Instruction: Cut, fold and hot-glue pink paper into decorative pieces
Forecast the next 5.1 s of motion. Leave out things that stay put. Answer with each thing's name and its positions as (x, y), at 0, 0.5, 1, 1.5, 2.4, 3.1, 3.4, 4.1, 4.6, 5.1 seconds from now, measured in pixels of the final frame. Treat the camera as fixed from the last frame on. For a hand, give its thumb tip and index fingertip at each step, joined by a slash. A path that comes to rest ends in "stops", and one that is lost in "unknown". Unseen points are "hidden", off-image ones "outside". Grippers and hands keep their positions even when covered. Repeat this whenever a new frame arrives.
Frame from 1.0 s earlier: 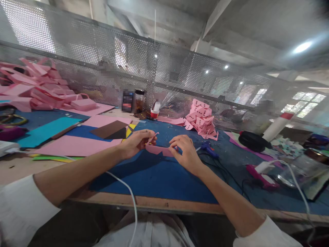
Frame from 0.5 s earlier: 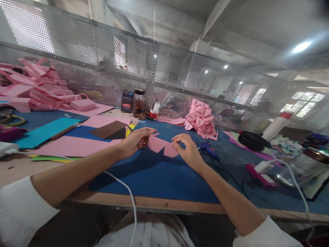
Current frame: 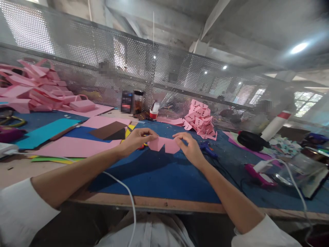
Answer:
notched pink paper strip: (163, 143) (154, 121) (146, 115) (142, 117) (146, 123) (145, 122) (145, 124) (146, 129) stops
blue hot glue gun: (207, 148) (207, 148) (207, 148) (207, 148) (205, 146) (192, 116) (173, 120) (167, 133) (164, 138) (163, 138)
red and yellow scissors: (142, 146) (142, 146) (142, 146) (126, 139) (128, 142) stops
left hand: (157, 137)/(157, 138) (144, 120)/(143, 122) (137, 114)/(136, 116) (133, 115)/(133, 117) (138, 121)/(137, 123) (136, 120)/(136, 122) (137, 122)/(136, 124) (139, 126)/(140, 126) stops
right hand: (178, 138)/(176, 140) (204, 139)/(206, 140) (185, 138)/(184, 138) (145, 143)/(146, 140) (209, 152)/(213, 153) (192, 126)/(198, 132) (174, 128)/(176, 131) (165, 139)/(165, 141) (162, 142)/(167, 146) (162, 143)/(166, 146)

